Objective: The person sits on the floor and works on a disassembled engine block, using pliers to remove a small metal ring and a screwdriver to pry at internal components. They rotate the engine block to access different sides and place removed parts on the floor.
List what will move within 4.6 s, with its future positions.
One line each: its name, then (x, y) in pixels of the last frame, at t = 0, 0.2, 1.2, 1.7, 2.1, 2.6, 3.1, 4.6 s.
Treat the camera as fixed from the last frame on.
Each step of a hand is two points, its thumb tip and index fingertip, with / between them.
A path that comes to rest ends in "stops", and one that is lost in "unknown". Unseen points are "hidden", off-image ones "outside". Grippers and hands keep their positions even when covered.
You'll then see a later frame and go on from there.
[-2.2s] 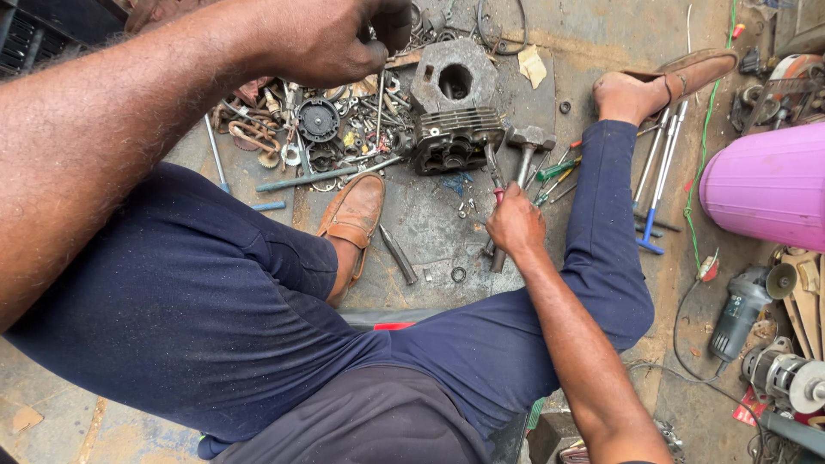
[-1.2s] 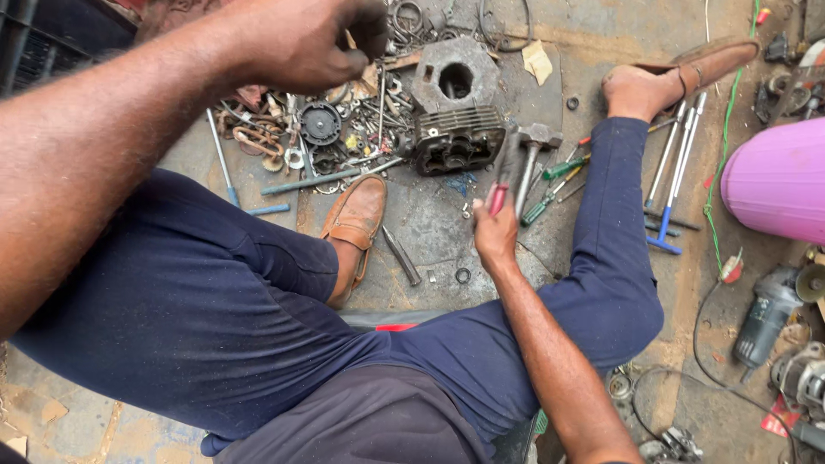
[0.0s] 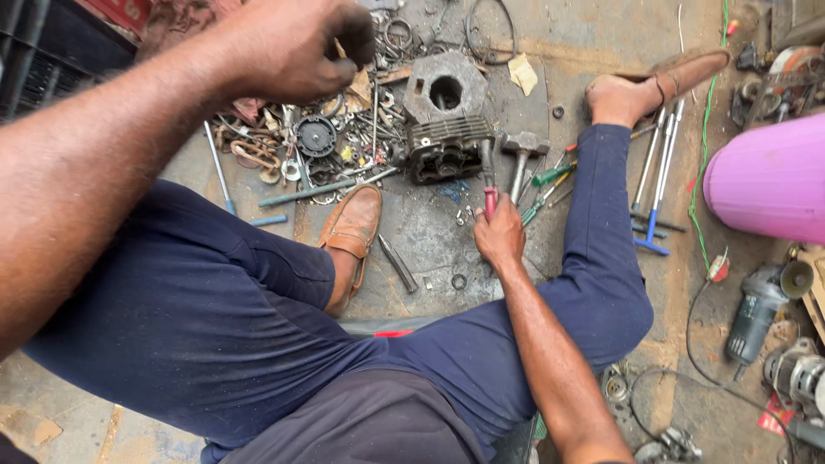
red-handled pliers: (490, 191) (480, 194) (482, 193) (482, 194) (472, 205) (466, 207) (467, 209) (449, 213)
left hand: (345, 71)/(358, 53) (344, 73)/(360, 56) (342, 86)/(354, 69) (341, 93)/(349, 76) (343, 97)/(349, 78) (342, 96)/(350, 73) (337, 88)/(345, 65) (339, 82)/(343, 59)
right hand: (481, 215)/(497, 203) (476, 215)/(496, 200) (470, 214)/(493, 202) (461, 214)/(474, 203) (457, 224)/(463, 221) (455, 224)/(454, 226) (456, 216)/(454, 221) (432, 231)/(436, 223)

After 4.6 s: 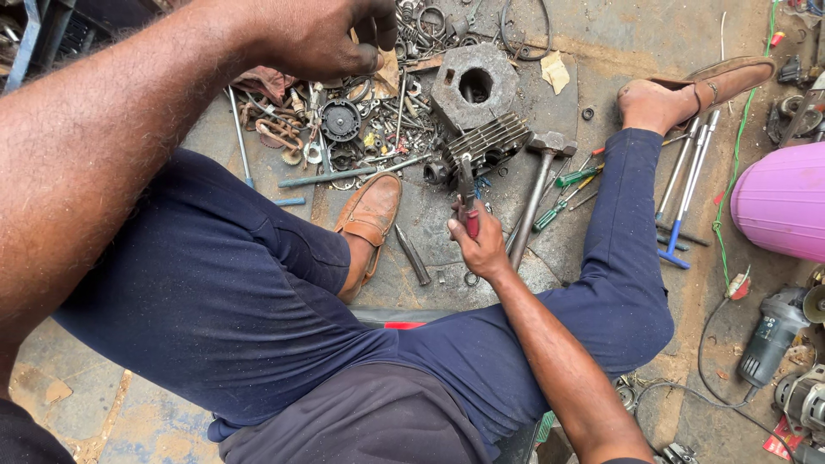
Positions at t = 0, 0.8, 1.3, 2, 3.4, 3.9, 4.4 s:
red-handled pliers: (469, 206) (443, 228) (450, 226) (455, 232) (503, 219) (511, 220) (514, 223)
left hand: (376, 61)/(382, 38) (378, 56)/(383, 37) (374, 64)/(380, 40) (370, 69)/(375, 44) (361, 62)/(362, 52) (336, 61)/(329, 53) (337, 62)/(327, 48)
right hand: (450, 223)/(455, 215) (445, 249)/(455, 250) (450, 246)/(462, 246) (460, 252)/(472, 242) (504, 241)/(515, 246) (513, 241)/(523, 242) (515, 245)/(525, 244)

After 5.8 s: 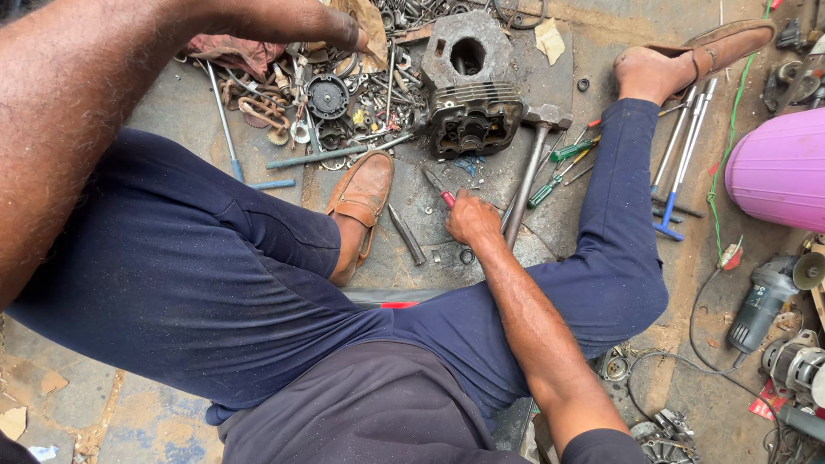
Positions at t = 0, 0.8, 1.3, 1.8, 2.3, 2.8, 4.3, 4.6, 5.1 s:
red-handled pliers: (445, 195) (440, 197) (435, 212) (448, 220) stops
finned engine cylinder head: (473, 120) (473, 120) (473, 120) (473, 120) (461, 115) (460, 119) (490, 89) stops
left hand: (352, 50)/(318, 29) (338, 53)/(303, 48) (341, 59)/(338, 19) (345, 57)/(335, 12) (348, 58)/(335, 12) (345, 52)/(339, 12) (431, 387)/(496, 317) (487, 462)/(533, 424) (558, 361)/(600, 311)
right hand: (455, 218)/(466, 204) (446, 214)/(454, 206) (437, 234)/(453, 230) (484, 139)/(498, 131) (452, 133)/(464, 83) (477, 143)/(468, 104) (488, 200)/(499, 176) (485, 204)/(498, 182) (487, 216)/(498, 192)

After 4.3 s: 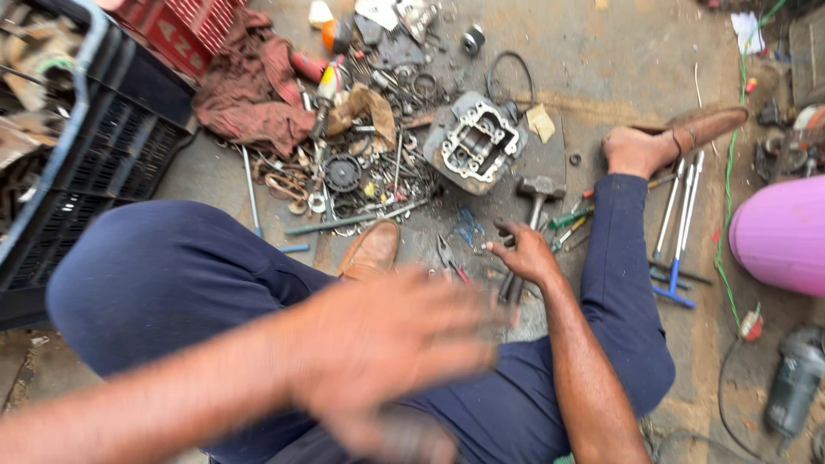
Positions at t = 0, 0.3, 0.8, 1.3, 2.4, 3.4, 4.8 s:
left hand: (420, 415)/(477, 345) outside/(509, 442) (526, 379)/(557, 331) (424, 134)/(434, 39) outside (499, 310)/(569, 331) (459, 102)/(448, 83)
right hand: (489, 247)/(499, 225) (487, 252)/(498, 231) (489, 263)/(499, 240) (500, 284)/(507, 262) (486, 254)/(495, 234) (505, 267)/(514, 236) (482, 239)/(485, 210)

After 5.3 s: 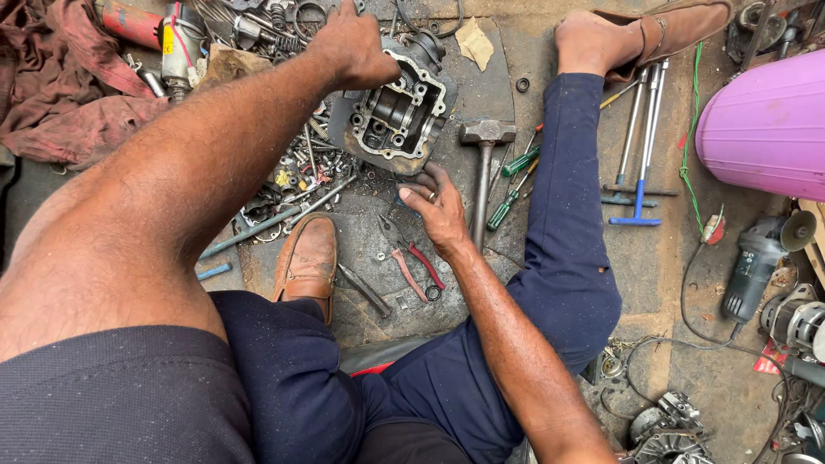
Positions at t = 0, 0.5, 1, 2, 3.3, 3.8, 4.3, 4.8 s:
finned engine cylinder head: (397, 110) (408, 123) (417, 138) (397, 161) (398, 168) (407, 196) (397, 198) (389, 184)
shorter screwdriver with green handle and yellow shaft: (516, 193) (516, 193) (516, 193) (516, 193) (516, 193) (516, 193) (534, 178) (516, 201)
left hand: (380, 68)/(359, 39) (376, 91)/(373, 56) (380, 119)/(379, 87) (355, 173)/(362, 140) (354, 187)/(362, 158) (399, 239)/(408, 171) (390, 213)/(396, 190) (381, 187)/(400, 153)
right hand: (404, 194)/(426, 163) (413, 200)/(432, 173) (425, 201)/(447, 177) (443, 190)/(452, 167) (437, 163)/(436, 166) (430, 188)/(429, 193) (501, 189)/(513, 183) (511, 224)/(535, 221)

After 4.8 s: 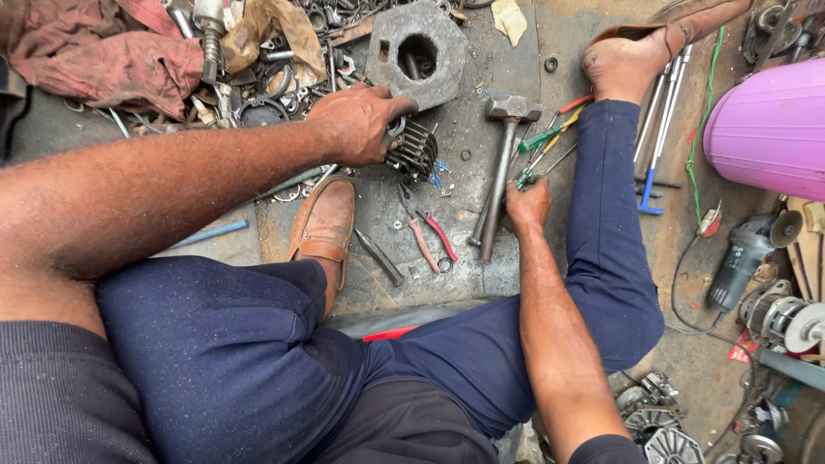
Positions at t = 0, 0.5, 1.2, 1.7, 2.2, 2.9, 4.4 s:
finned engine cylinder head: (405, 147) (408, 140) (396, 136) (379, 120) (389, 130) (389, 132) (401, 142)
long screwdriver with green handle and yellow shaft: (552, 133) (552, 133) (557, 144) (506, 158) (414, 188) (416, 193) (469, 209)
shorter screwdriver with green handle and yellow shaft: (531, 168) (521, 188) (553, 201) stops
left hand: (391, 146)/(411, 107) (390, 143)/(396, 101) (373, 133)/(377, 90) (360, 103)/(348, 72) (385, 115)/(382, 98) (391, 119)/(384, 95) (386, 150)/(409, 104)
right hand: (509, 184)/(533, 181) (495, 215)/(505, 222) (525, 150)/(541, 152) (488, 254)/(507, 231) (449, 271)/(454, 243) (452, 275)/(457, 248) (508, 274)/(517, 245)

